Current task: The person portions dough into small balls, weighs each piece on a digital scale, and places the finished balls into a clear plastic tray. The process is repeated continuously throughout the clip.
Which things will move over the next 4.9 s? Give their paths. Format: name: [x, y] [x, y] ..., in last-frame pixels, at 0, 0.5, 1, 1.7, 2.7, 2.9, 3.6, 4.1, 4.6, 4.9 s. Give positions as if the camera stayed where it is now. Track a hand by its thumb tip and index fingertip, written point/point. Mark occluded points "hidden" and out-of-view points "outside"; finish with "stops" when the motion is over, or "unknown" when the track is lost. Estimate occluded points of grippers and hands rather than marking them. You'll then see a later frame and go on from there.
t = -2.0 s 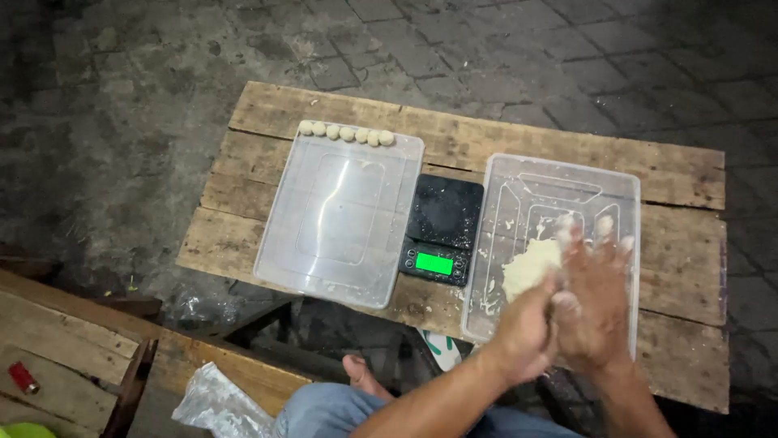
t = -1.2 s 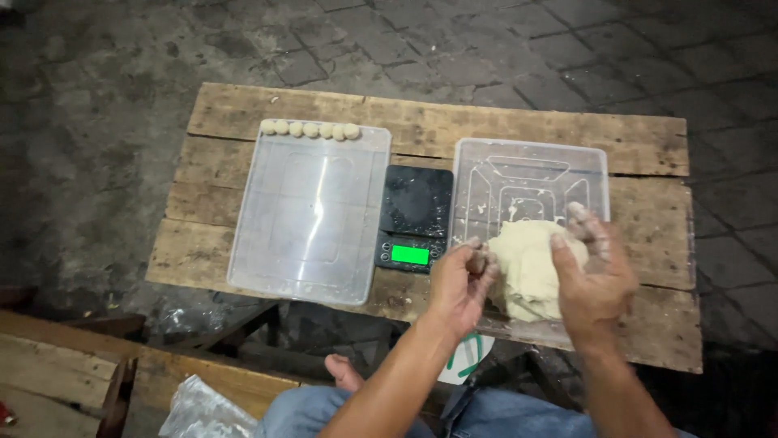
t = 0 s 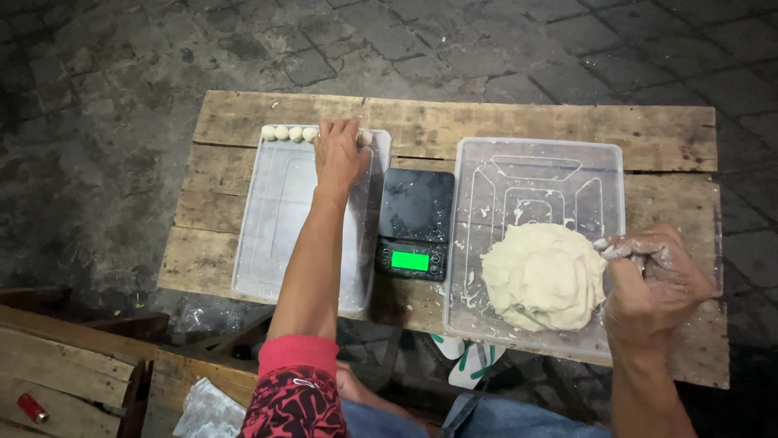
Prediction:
small dough portion: hidden hidden hidden hidden [545, 281] [527, 282] [514, 286] [510, 274] stops
left hand: [365, 151]/[356, 120] [479, 300]/[481, 259] [502, 320]/[509, 278] [525, 321]/[526, 284] [528, 309]/[528, 277] [527, 306]/[518, 279] [514, 308]/[511, 270] [509, 287]/[505, 261] [502, 281]/[502, 253] [508, 292]/[502, 248]
right hand: [616, 264]/[605, 249] [617, 267]/[604, 256] [530, 311]/[526, 291] [557, 290]/[570, 274] [565, 286]/[569, 264] [547, 310]/[544, 264] [534, 304]/[548, 275] [530, 290]/[539, 262] [515, 300]/[523, 286] [520, 298]/[535, 275]

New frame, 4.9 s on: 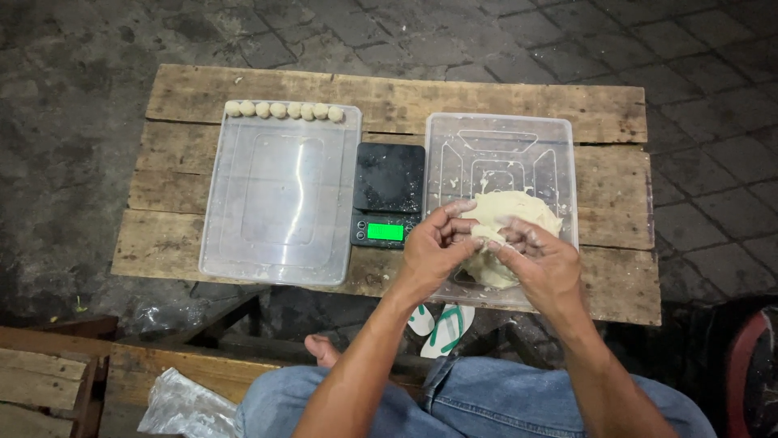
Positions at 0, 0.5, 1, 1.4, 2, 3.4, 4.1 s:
small dough portion: [484, 231] [462, 216] [392, 172] [377, 175] [377, 175] [496, 223] [438, 190]
left hand: [481, 244]/[474, 205] [468, 224]/[462, 212] [390, 182]/[387, 172] [356, 163]/[339, 152] [348, 159]/[352, 155] [496, 235]/[499, 208] [452, 210]/[449, 191]
right hand: [492, 248]/[505, 227] [506, 239]/[529, 197] [525, 230]/[532, 210] [532, 224]/[544, 202] [547, 217]/[551, 218] [508, 236]/[517, 218] [566, 229]/[570, 215]

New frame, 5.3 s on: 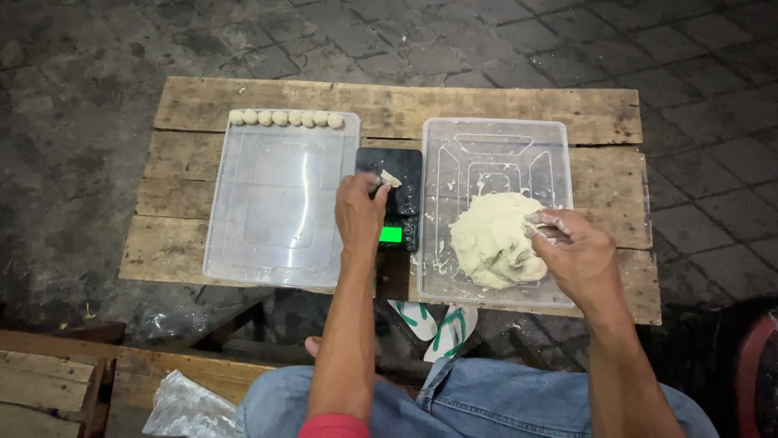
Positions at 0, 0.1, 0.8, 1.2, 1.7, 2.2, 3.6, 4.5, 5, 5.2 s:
small dough portion: [390, 179] [390, 181] [390, 181] [390, 181] [390, 181] [390, 181] [390, 181] [383, 183] [376, 182] [373, 187]
left hand: [388, 191]/[377, 185] [385, 197]/[373, 193] [367, 321]/[364, 308] [385, 344]/[384, 326] [436, 368]/[430, 352] [486, 413]/[484, 388] [489, 270]/[492, 258] [483, 305]/[493, 304] [471, 307]/[485, 301] [474, 305]/[487, 303]
right hand: [535, 239]/[540, 219] [529, 240]/[536, 221] [522, 244]/[546, 226] [559, 283]/[584, 242] [562, 298]/[573, 282] [559, 322]/[561, 320] [523, 250]/[542, 244] [376, 184]/[377, 179] [383, 175]/[376, 172] [377, 162]/[378, 157]

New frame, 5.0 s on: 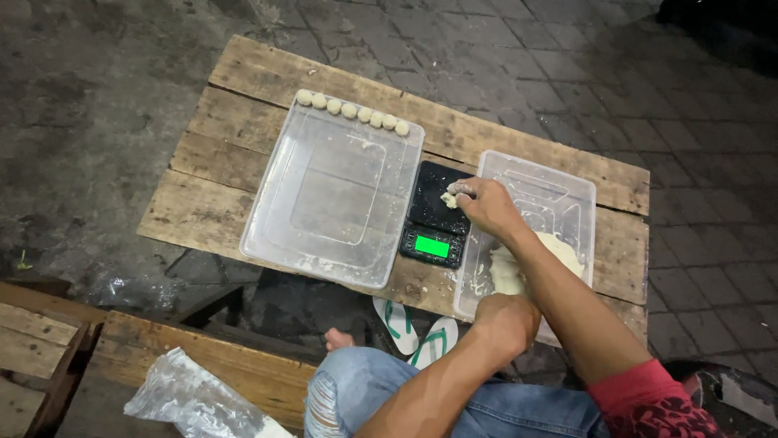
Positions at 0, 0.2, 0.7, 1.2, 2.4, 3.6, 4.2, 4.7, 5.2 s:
small dough portion: [450, 200] [449, 203] [449, 203] [448, 202] [508, 256] hidden hidden [506, 255] [454, 182]
left hand: [518, 333]/[527, 329] [518, 332]/[526, 331] [520, 310]/[519, 321] [507, 309]/[505, 317] [510, 225]/[521, 224] [535, 267]/[553, 263] [519, 282]/[520, 274] [525, 258]/[520, 257] [413, 131]/[425, 127]
right hand: [462, 195]/[450, 190] [468, 183]/[464, 178] [538, 250]/[554, 248] [455, 209]/[459, 191] [539, 267]/[556, 255] [547, 271]/[557, 213] [508, 289]/[513, 234] [629, 295]/[650, 264] [661, 328]/[662, 310]

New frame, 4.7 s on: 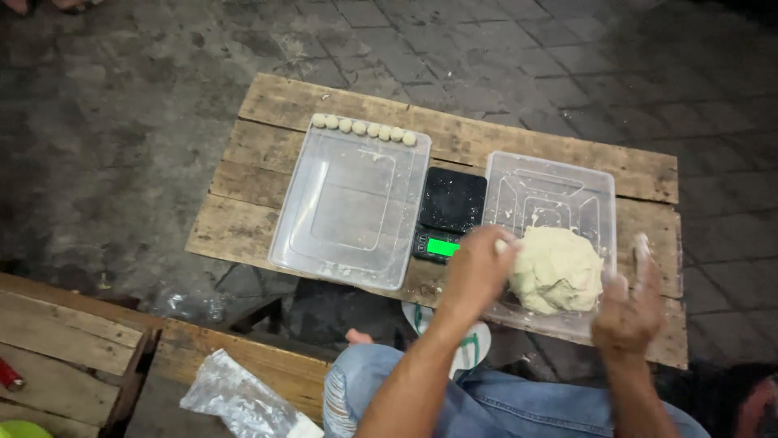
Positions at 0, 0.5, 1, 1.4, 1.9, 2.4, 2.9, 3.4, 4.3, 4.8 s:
small dough portion: [502, 246] [455, 182] [423, 139] stops
small irregular dough piece: hidden hidden hidden hidden hidden hidden [618, 281] [647, 258] [595, 277] [596, 273]
left hand: [517, 246]/[514, 246] [416, 138]/[427, 134] [417, 137]/[423, 127] [525, 278]/[530, 252] [560, 291]/[572, 261] [560, 285]/[571, 258] [553, 287]/[563, 258] [582, 292]/[566, 236] [594, 269]/[582, 257] [599, 264]/[587, 251]
right hand: [621, 275]/[642, 243] [676, 312]/[677, 294] [671, 302]/[666, 295] [587, 298]/[615, 282] [569, 286]/[579, 269] [607, 269]/[618, 261] [621, 284]/[636, 272] [664, 281]/[666, 256] [605, 300]/[632, 278] [605, 279]/[629, 272]

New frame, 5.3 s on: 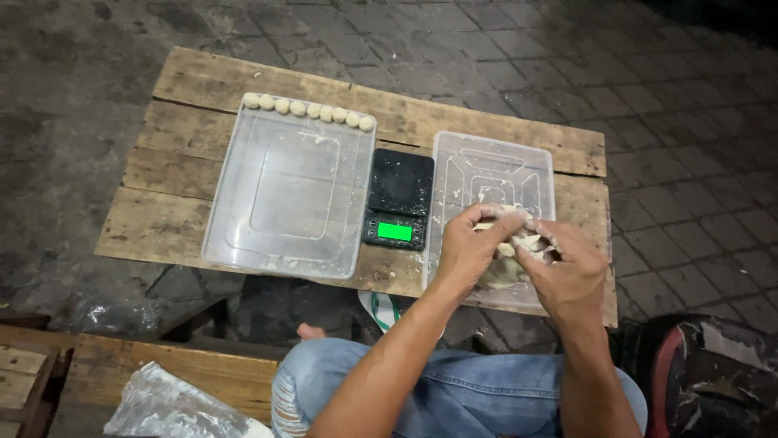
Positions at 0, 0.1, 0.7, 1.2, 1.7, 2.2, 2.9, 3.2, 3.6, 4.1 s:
small irregular dough piece: [511, 247] [512, 215] [423, 167] [409, 170] [409, 171] [406, 177] [410, 184] stops
left hand: [528, 217]/[513, 214] [477, 198]/[486, 211] [502, 279]/[496, 278] [497, 284]/[494, 288] [495, 287]/[493, 289] [493, 288]/[493, 292] [470, 261]/[477, 270] [468, 263]/[471, 269] [472, 268]/[473, 274] [500, 258]/[499, 255]
right hand: [517, 243]/[534, 228] [516, 223]/[529, 210] [432, 168]/[423, 158] [418, 174]/[416, 164] [416, 172]/[414, 162] [416, 169]/[413, 162] [526, 225]/[536, 215] [523, 281]/[535, 253] [525, 260]/[540, 251] [578, 241]/[588, 233]

